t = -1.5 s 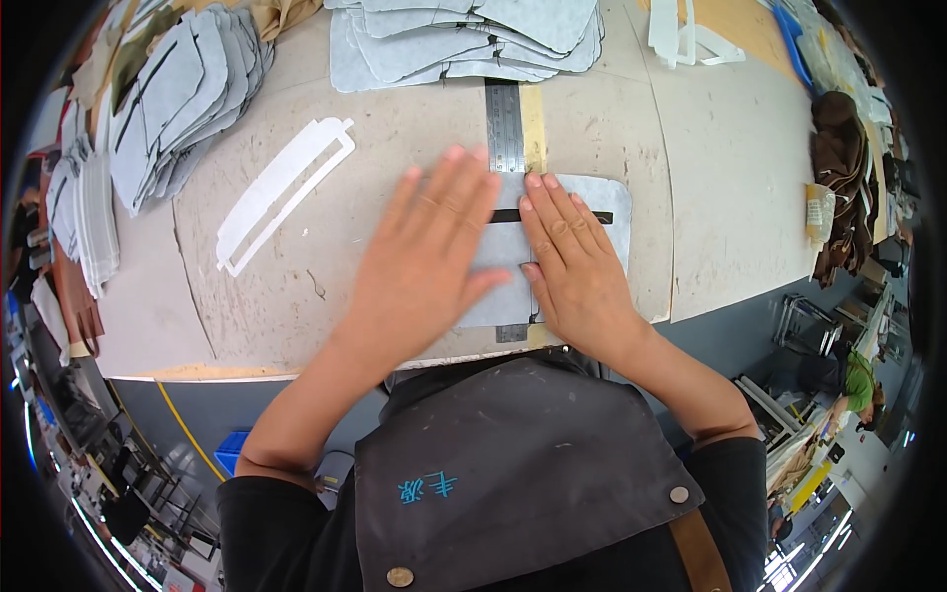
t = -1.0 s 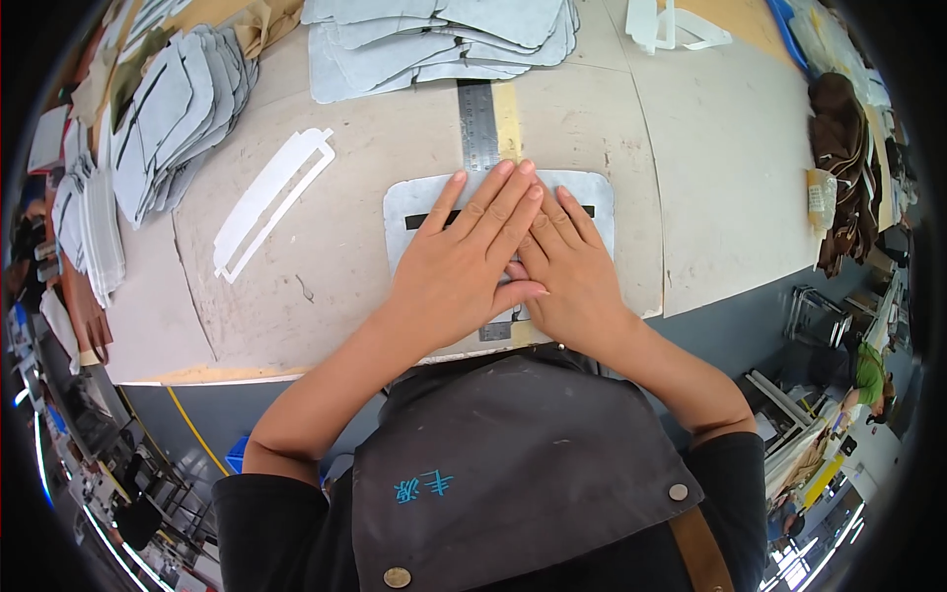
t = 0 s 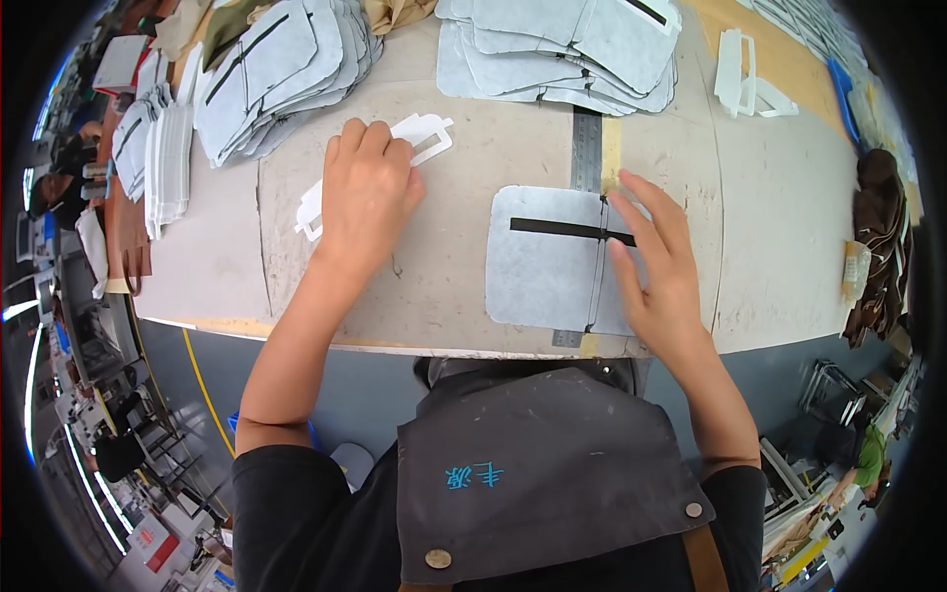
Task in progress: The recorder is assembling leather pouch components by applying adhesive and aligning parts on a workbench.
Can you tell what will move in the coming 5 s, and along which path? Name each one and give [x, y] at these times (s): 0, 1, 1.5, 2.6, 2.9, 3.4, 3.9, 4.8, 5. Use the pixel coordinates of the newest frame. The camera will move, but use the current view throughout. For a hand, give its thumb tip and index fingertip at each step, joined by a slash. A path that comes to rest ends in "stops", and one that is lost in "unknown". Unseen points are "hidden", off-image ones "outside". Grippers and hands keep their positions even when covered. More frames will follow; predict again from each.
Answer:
white slotted reinforcement strip: [370, 166] [501, 214] [551, 294] [597, 223] stops
left hand: [404, 173]/[406, 154] [425, 165]/[412, 163] [477, 273]/[467, 278] [509, 207]/[491, 209] [509, 208]/[490, 212] [508, 208]/[491, 208] [502, 208]/[491, 206] [477, 230]/[487, 226] [477, 229]/[485, 225]
right hand: [615, 246]/[613, 198] [586, 258]/[590, 251] [632, 317]/[637, 314] [679, 228]/[677, 239] [678, 227]/[677, 238] [677, 226]/[677, 237] [675, 225]/[675, 236] [668, 236]/[677, 240] [666, 236]/[675, 238]

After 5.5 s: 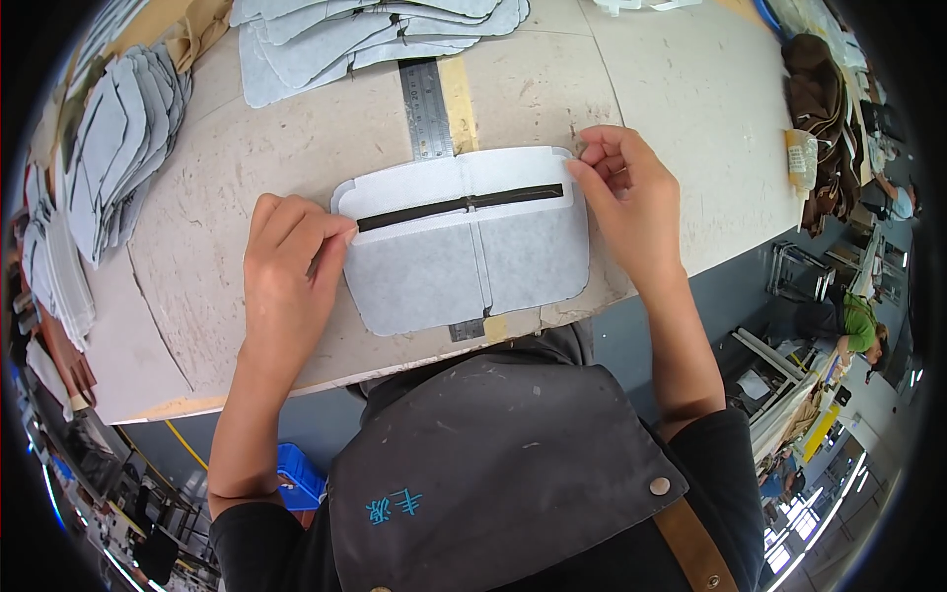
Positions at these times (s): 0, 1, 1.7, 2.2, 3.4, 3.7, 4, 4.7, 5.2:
left hand: [340, 236]/[343, 230] [339, 236]/[342, 229] [344, 262]/[354, 243] [503, 232]/[508, 214] [394, 242]/[391, 222] [373, 246]/[368, 236] [381, 246]/[374, 238] [373, 244]/[371, 237] [441, 248]/[451, 222]
right hand: [572, 169]/[582, 160] [581, 225]/[570, 191] [598, 229]/[586, 197] [560, 220]/[564, 195] [552, 233]/[546, 202] [503, 231]/[502, 214] [506, 224]/[507, 211] [514, 249]/[493, 222] [508, 255]/[490, 228]

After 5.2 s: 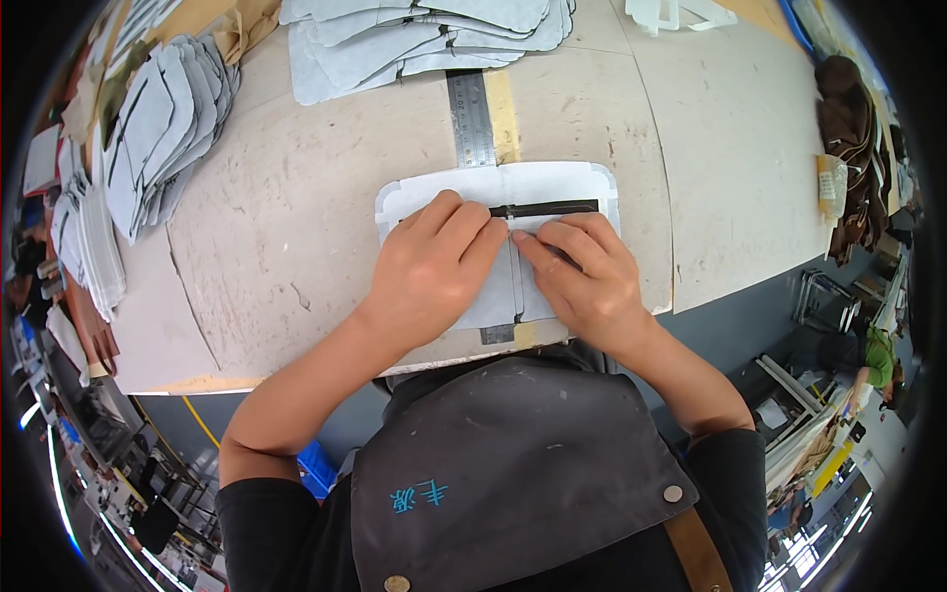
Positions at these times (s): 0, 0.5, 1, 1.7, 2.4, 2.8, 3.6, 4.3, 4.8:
gray fabric-backed pouch panel with dark stripe: [499, 246] [499, 246] [499, 246] [502, 246] [519, 247] [501, 245] stops
white slotted reinforcement strip: [497, 194] [497, 193] [493, 198] [493, 197] [535, 222] [495, 194] stops
left hand: [479, 253]/[490, 228] [481, 259]/[496, 233] [399, 288]/[416, 261] [497, 209]/[504, 167] [523, 219]/[525, 207] [537, 169]/[522, 168] [538, 160]/[512, 164] [517, 162]/[489, 158] [503, 163]/[477, 155]
right hand: [542, 265]/[527, 237] [543, 265]/[531, 235] [612, 268]/[596, 233] [593, 157]/[578, 143] [545, 159]/[531, 153] [590, 224]/[585, 207] [584, 235]/[573, 207] [579, 234]/[568, 191] [561, 238]/[533, 191]

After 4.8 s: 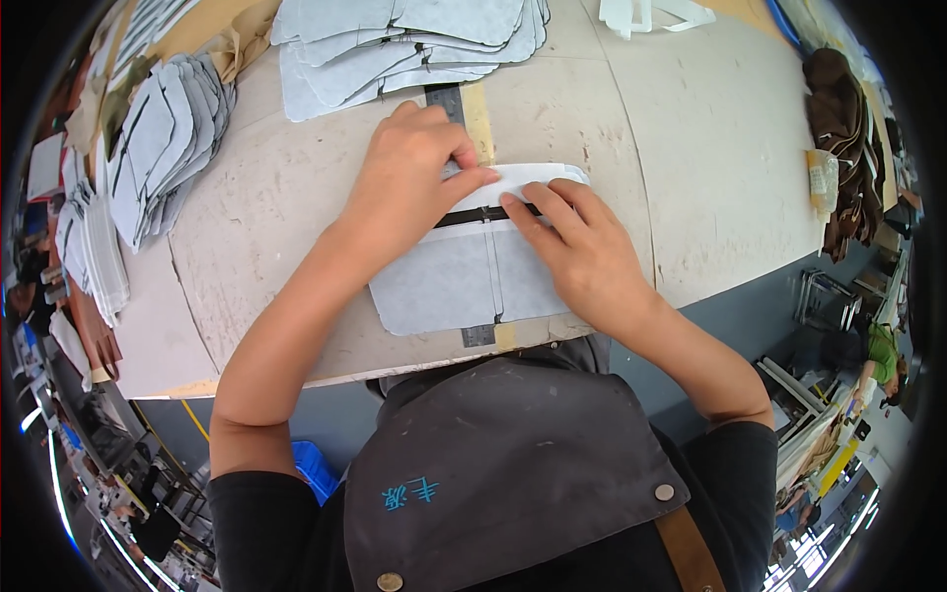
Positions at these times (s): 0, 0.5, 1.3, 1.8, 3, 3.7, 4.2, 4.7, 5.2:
right hand: [545, 244]/[516, 198] [524, 255]/[491, 215] [506, 242]/[463, 208] [514, 237]/[468, 197] [563, 251]/[536, 194] [623, 257]/[595, 221] [628, 258]/[599, 221] [613, 255]/[590, 225] [601, 259]/[579, 224]

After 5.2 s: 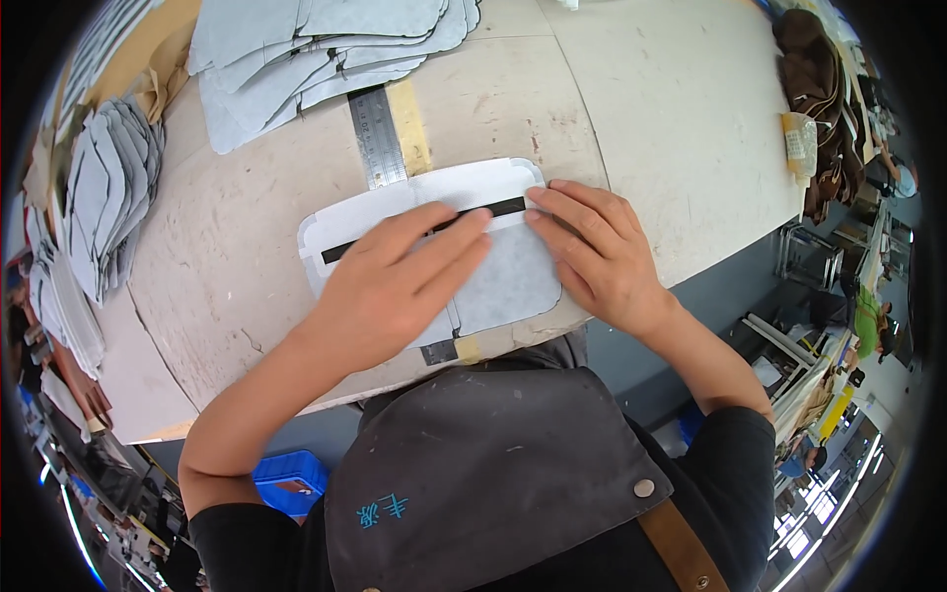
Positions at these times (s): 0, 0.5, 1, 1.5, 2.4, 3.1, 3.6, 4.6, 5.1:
gray fabric-backed pouch panel with dark stripe: [431, 256] [431, 256] [437, 263] [447, 276] [448, 280] [453, 262] [453, 245] stops
white slotted reinforcement strip: [422, 209] [422, 209] [425, 218] [437, 226] [438, 231] [446, 215] [445, 198] stops
left hand: [434, 271]/[467, 240] [462, 258]/[501, 230] [494, 181]/[499, 155] [524, 190]/[498, 187] [526, 197]/[504, 201] [471, 197]/[444, 207] [424, 279]/[432, 187] [334, 269]/[334, 234] [333, 187]/[349, 158]
right hand: [566, 249]/[538, 216] [554, 257]/[536, 226] [555, 222]/[561, 177] [535, 233]/[532, 164] [539, 230]/[537, 165] [534, 175]/[517, 192] [497, 245]/[486, 170] [582, 251]/[571, 191] [591, 223]/[578, 171]

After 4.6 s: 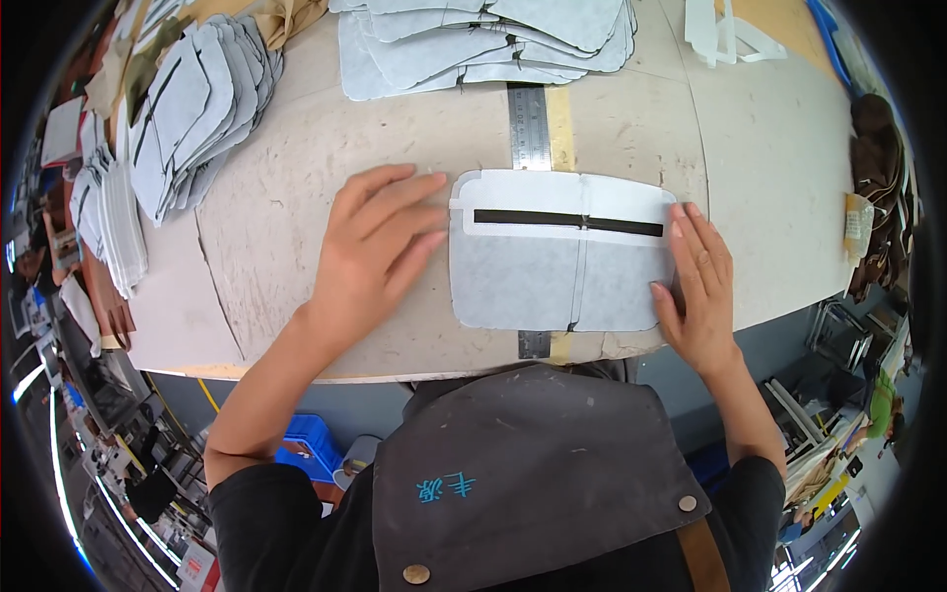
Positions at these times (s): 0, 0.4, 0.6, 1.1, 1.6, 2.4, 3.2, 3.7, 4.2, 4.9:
white slotted reinforcement strip: [570, 204] [570, 204] [570, 204] [570, 204] [570, 204] [570, 204] [570, 204] [570, 204] [570, 204] [589, 215]
left hand: [433, 244]/[445, 211] [455, 165]/[480, 142] [441, 164]/[459, 150] [420, 181]/[452, 166] [429, 294]/[467, 251] [558, 340]/[588, 291] [579, 278]/[623, 262] [572, 278]/[624, 267] [570, 286]/[621, 273] [636, 215]/[625, 204]
right hand: [659, 280]/[665, 224] [674, 257]/[676, 207] [680, 249]/[681, 204] [655, 262]/[652, 225] [500, 286]/[507, 273] [591, 304]/[605, 305] [658, 248]/[652, 209] [656, 249]/[653, 207] [656, 248]/[655, 205] [642, 257]/[655, 224]

